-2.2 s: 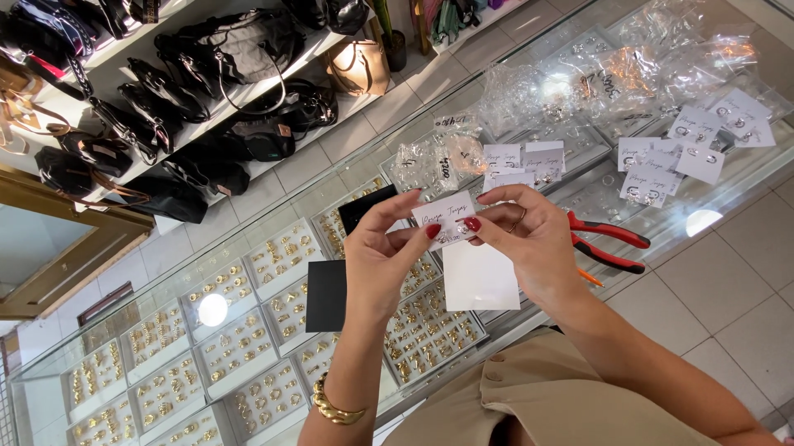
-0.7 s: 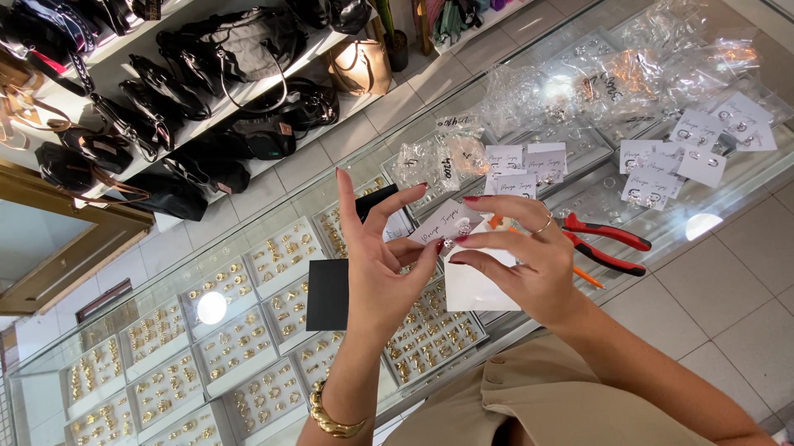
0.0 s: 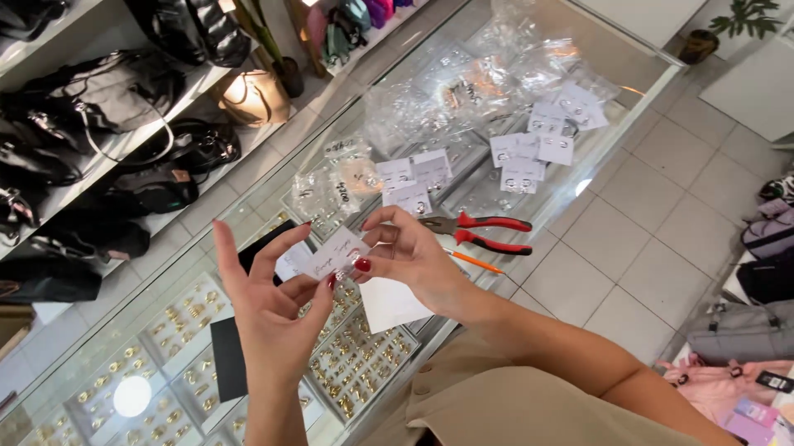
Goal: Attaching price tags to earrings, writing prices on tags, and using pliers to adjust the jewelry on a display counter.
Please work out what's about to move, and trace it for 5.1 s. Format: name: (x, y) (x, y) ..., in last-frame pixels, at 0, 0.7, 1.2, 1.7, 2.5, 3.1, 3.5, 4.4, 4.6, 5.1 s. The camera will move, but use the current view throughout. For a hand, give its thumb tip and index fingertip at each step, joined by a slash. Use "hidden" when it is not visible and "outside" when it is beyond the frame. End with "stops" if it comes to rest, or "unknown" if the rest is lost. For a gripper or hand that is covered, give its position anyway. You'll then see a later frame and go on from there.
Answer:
white display card with silver earrings: (339, 256) (585, 121) (562, 143) (572, 141) stops
small clear plastic bag of earrings: hidden hidden hidden hidden hidden (416, 116) (403, 106) (343, 260) (335, 308) (331, 301)
orange pen with topper: (465, 259) (465, 259) (465, 259) (465, 259) (465, 259) (465, 259) (465, 259) (465, 259) (465, 259) (441, 253)
left hand: (327, 283)/(215, 224) (425, 295)/(417, 248) (403, 284)/(399, 254) (358, 130)/(365, 126) (439, 136)/(472, 99) (427, 130)/(430, 102) (394, 114)/(389, 86) (337, 234)/(344, 226) (356, 299)/(338, 273) (328, 290)/(321, 282)
right hand: (361, 265)/(368, 233) (602, 129)/(608, 126) (556, 164)/(566, 142) (587, 117)/(604, 100) (497, 112)/(495, 97) (498, 112)/(495, 101) (497, 112)/(495, 102) (551, 99)/(544, 96) (511, 148)/(508, 147) (469, 266)/(471, 255)

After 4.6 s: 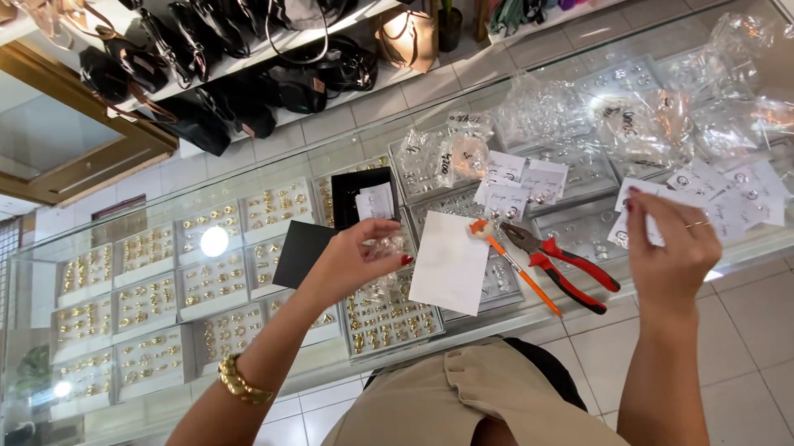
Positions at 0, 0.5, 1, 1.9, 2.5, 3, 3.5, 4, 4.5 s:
orange pen with topper: (516, 266) (506, 261) (536, 250) (560, 271) (555, 252) (555, 271) (546, 266) (521, 267) (520, 269)
left hand: (407, 260)/(403, 230) (387, 240)/(386, 230) (422, 290)/(423, 284) (454, 293)/(443, 262) (455, 300)/(437, 260) (448, 294)/(439, 261) (448, 292)/(434, 261) stops
right hand: (639, 196)/(636, 194) (526, 288)/(533, 279) (545, 291)/(546, 287) (493, 265)/(510, 268) (485, 249)/(496, 249) (483, 270)/(493, 268) (471, 273)/(474, 268) (452, 268)/(456, 266) (453, 267)/(456, 263)

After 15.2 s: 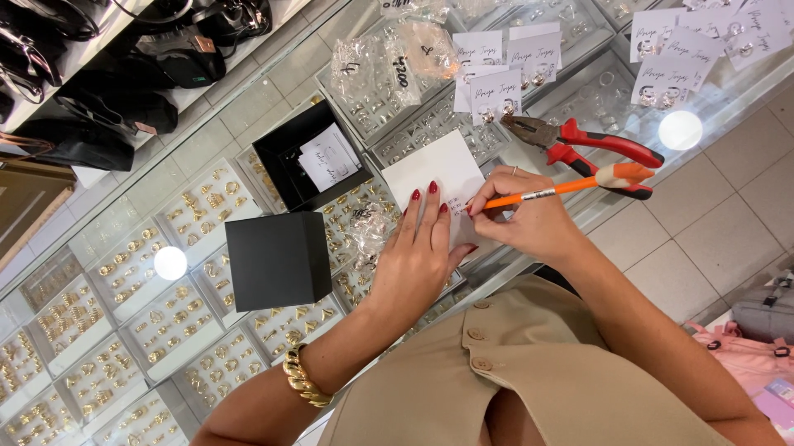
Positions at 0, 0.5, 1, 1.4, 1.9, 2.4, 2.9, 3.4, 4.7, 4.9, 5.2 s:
orange pen with topper: (558, 190) (572, 187) (552, 199) (552, 196) (558, 172) (539, 168) (536, 170) (539, 168) (544, 170) (550, 171) (540, 177)
left hand: (475, 242)/(444, 210) (474, 241)/(443, 209) (472, 241)/(442, 208) (473, 241)/(442, 206) (466, 233)/(437, 195) stops
right hand: (467, 218)/(476, 211) (478, 223)/(482, 212) (469, 228)/(470, 218) (469, 226)/(470, 218) (473, 207)/(473, 198) (464, 202)/(462, 194) (466, 205)/(467, 197) (469, 203)/(468, 196) (471, 205)/(471, 197) (471, 213)/(472, 203) (469, 213)/(468, 204)

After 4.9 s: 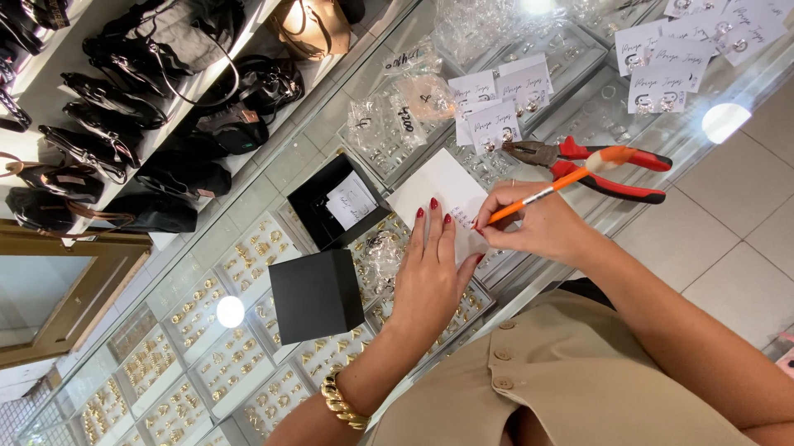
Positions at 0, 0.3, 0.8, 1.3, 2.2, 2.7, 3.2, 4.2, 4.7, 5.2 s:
orange pen with topper: (552, 188) (545, 194) (545, 196) (548, 192) (552, 193) (553, 191) (539, 194) (505, 195) (518, 207) (518, 207)
left hand: (480, 252)/(448, 219) (479, 252)/(447, 219) (479, 253)/(447, 220) (478, 252)/(446, 219) (479, 253)/(445, 220) (480, 253)/(445, 220) (482, 252)/(451, 218) (476, 257)/(454, 219) (335, 179)/(323, 164) (329, 204)/(308, 147)
right hand: (483, 235)/(483, 226) (482, 235)/(480, 227) (479, 235)/(477, 227) (481, 233)/(479, 225) (482, 234)/(481, 227) (485, 235)/(481, 226) (485, 236)/(486, 228) (531, 232)/(559, 240) (552, 208)/(582, 232) (555, 214)/(589, 244)

